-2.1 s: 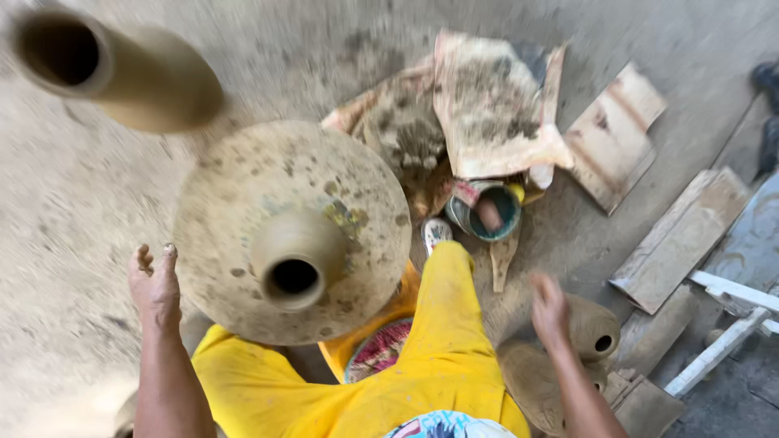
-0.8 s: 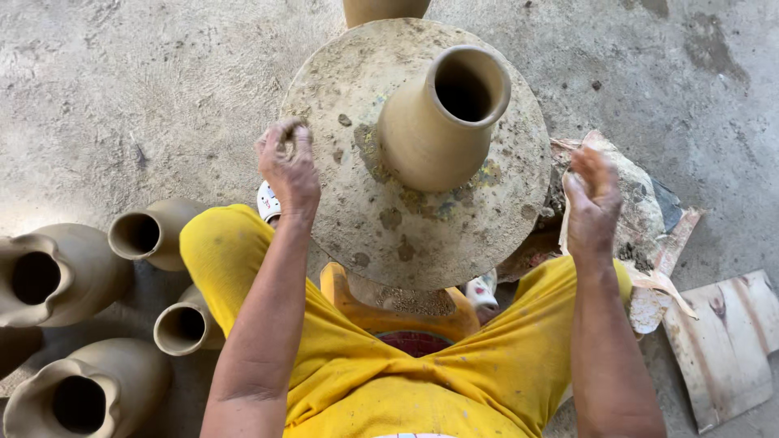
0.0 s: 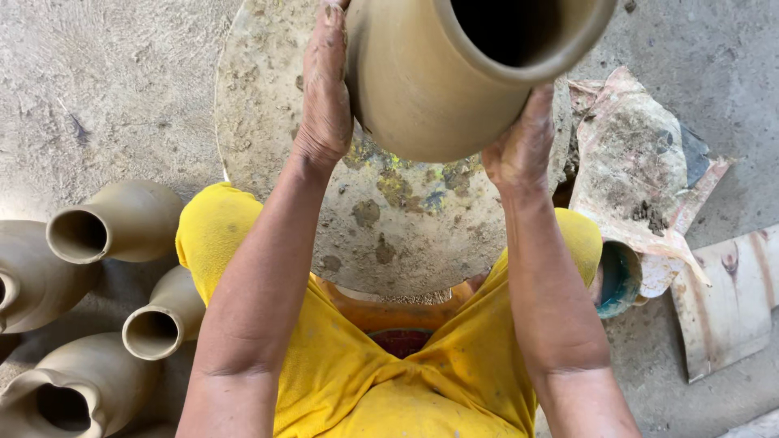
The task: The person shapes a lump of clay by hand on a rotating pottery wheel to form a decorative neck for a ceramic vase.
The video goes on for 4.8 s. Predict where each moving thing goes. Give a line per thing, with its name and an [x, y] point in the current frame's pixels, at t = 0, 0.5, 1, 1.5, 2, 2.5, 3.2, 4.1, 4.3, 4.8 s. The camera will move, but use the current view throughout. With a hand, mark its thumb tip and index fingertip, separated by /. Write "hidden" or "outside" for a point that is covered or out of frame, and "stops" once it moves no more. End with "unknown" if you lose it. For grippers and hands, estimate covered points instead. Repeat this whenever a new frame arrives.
short tapered clay vase: [456, 61] [435, 61] [431, 67] [427, 66] [428, 70] [420, 73] stops
round pottery wheel: [392, 134] [392, 134] [392, 134] [392, 134] [392, 134] [392, 134] [396, 119] stops
left hand: [331, 22]/outside [341, 43]/[353, 15] [357, 31]/[364, 6] [221, 26]/[214, 8] [330, 45]/[353, 41] [269, 66]/[235, 85] [307, 200]/[223, 148] [295, 150]/[244, 88] [283, 174]/[241, 103] [301, 125]/[285, 130]
right hand: [535, 87]/[503, 48] [512, 90]/[494, 48] [519, 66]/[492, 38] [622, 92]/[585, 58] [500, 80]/[494, 49] [536, 76]/[528, 57] [512, 85]/[491, 72] [508, 80]/[488, 71] [498, 81]/[486, 71] [492, 75]/[482, 61]

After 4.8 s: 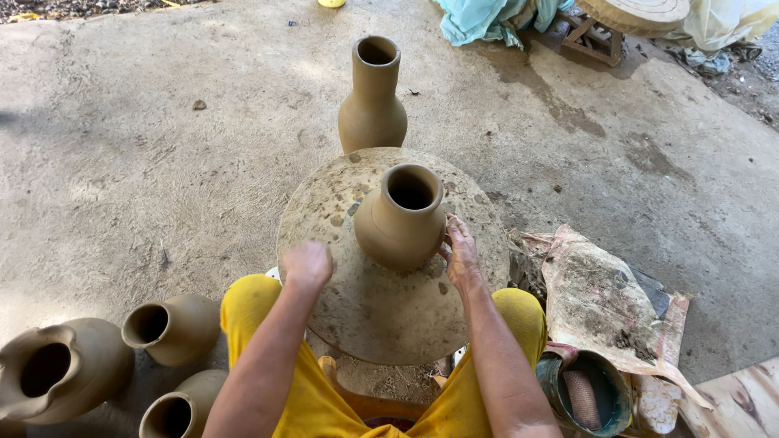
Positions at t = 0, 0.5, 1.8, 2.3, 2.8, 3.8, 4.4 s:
round pottery wheel: [393, 255] [387, 239] stops
left hand: [331, 258]/[320, 263] [362, 203]/[365, 193] [393, 189]/[385, 168] [391, 229]/[392, 214] [388, 197]/[386, 176] [384, 227]/[384, 191] [409, 225]/[402, 191]
right hand: [450, 223]/[445, 217] [446, 220]/[443, 206] [446, 168]/[426, 162] [641, 217]/[639, 203] [553, 317]/[567, 306] [465, 279]/[469, 254] [493, 317]/[491, 318]

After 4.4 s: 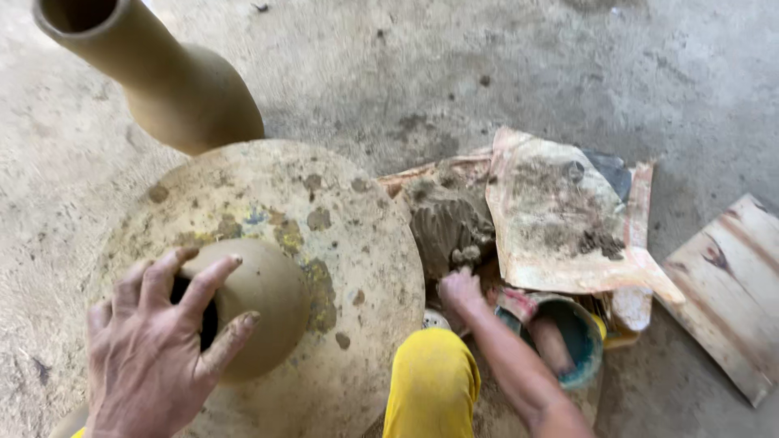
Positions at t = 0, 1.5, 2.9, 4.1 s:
lump of clay: hidden [389, 284] outside outside
left hand: [254, 326]/[230, 267] [365, 276]/[393, 249] outside outside
right hand: [451, 292]/[449, 291] [439, 241]/[446, 204] outside outside

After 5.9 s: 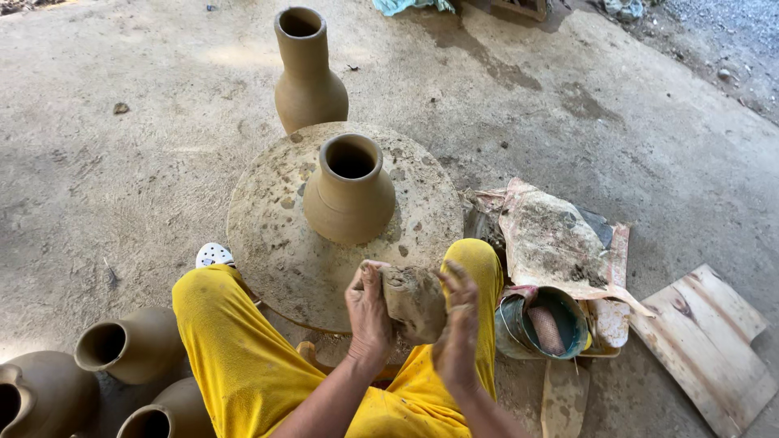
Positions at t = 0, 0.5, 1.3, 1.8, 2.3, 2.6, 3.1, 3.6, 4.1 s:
lump of clay: [413, 303] [417, 309] [399, 329] [422, 286] [428, 305] [424, 344] [410, 313] [406, 321] [416, 305]
left hand: [375, 266]/[396, 275] [427, 303]/[414, 286] [353, 295]/[405, 298] [430, 322]/[380, 236] [410, 313]/[387, 246] [366, 326]/[410, 235] [381, 287]/[405, 281] [418, 293]/[413, 289] [428, 322]/[394, 219]
right hand: [463, 304]/[455, 265] [453, 287]/[433, 276] [452, 287]/[484, 248] [460, 269]/[433, 266] [470, 287]/[457, 289] [482, 322]/[466, 258] [428, 348]/[444, 257] [378, 343]/[401, 301] [396, 350]/[406, 284]

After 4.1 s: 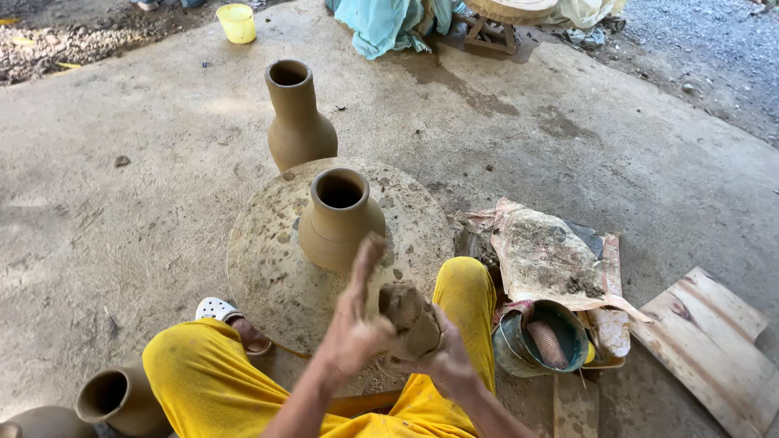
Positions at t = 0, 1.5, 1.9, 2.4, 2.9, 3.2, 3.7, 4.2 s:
lump of clay: [409, 321] [391, 305] [419, 332] [427, 312] [432, 298] [428, 310] [426, 322] [431, 331]
left hand: [418, 335]/[381, 240] [424, 332]/[386, 277] [441, 370]/[438, 326] [446, 360]/[430, 316] [446, 356]/[423, 294] [447, 358]/[426, 295] [443, 380]/[425, 254] [427, 414]/[423, 282]
right hand: [392, 367]/[399, 302] [379, 350]/[392, 317] [417, 342]/[403, 256] [432, 326]/[436, 234] [435, 305]/[453, 234] [414, 304]/[421, 262] [420, 326]/[409, 281] [437, 317]/[428, 273]

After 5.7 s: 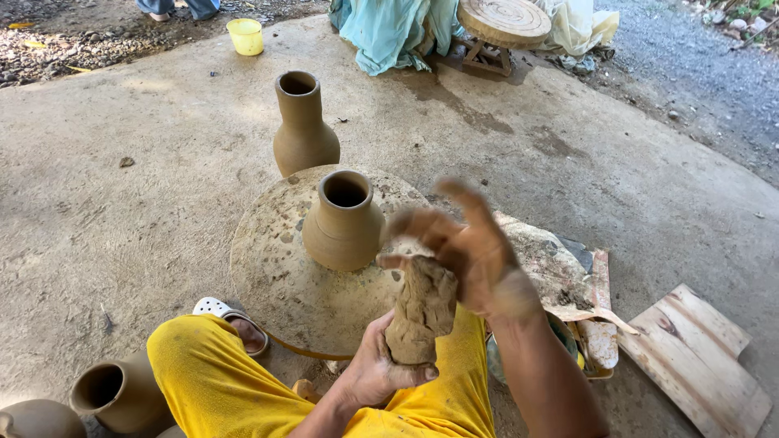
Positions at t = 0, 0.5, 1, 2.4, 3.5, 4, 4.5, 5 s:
lump of clay: [420, 311] [429, 310] [450, 245] [402, 209] [401, 194] [401, 187] [404, 181] [398, 185]
left hand: [439, 376]/[437, 322] [430, 379]/[433, 322] [405, 324]/[400, 250] [328, 204]/[303, 174] [349, 240]/[375, 157] [362, 238]/[374, 154] [373, 230]/[368, 152] [365, 228]/[327, 187]
right hand: [426, 303]/[404, 233] [427, 345]/[417, 243] [462, 215]/[479, 191] [431, 189]/[447, 176] [422, 169]/[431, 156] [416, 160]/[424, 148] [413, 155]/[421, 143] [414, 154]/[422, 142]

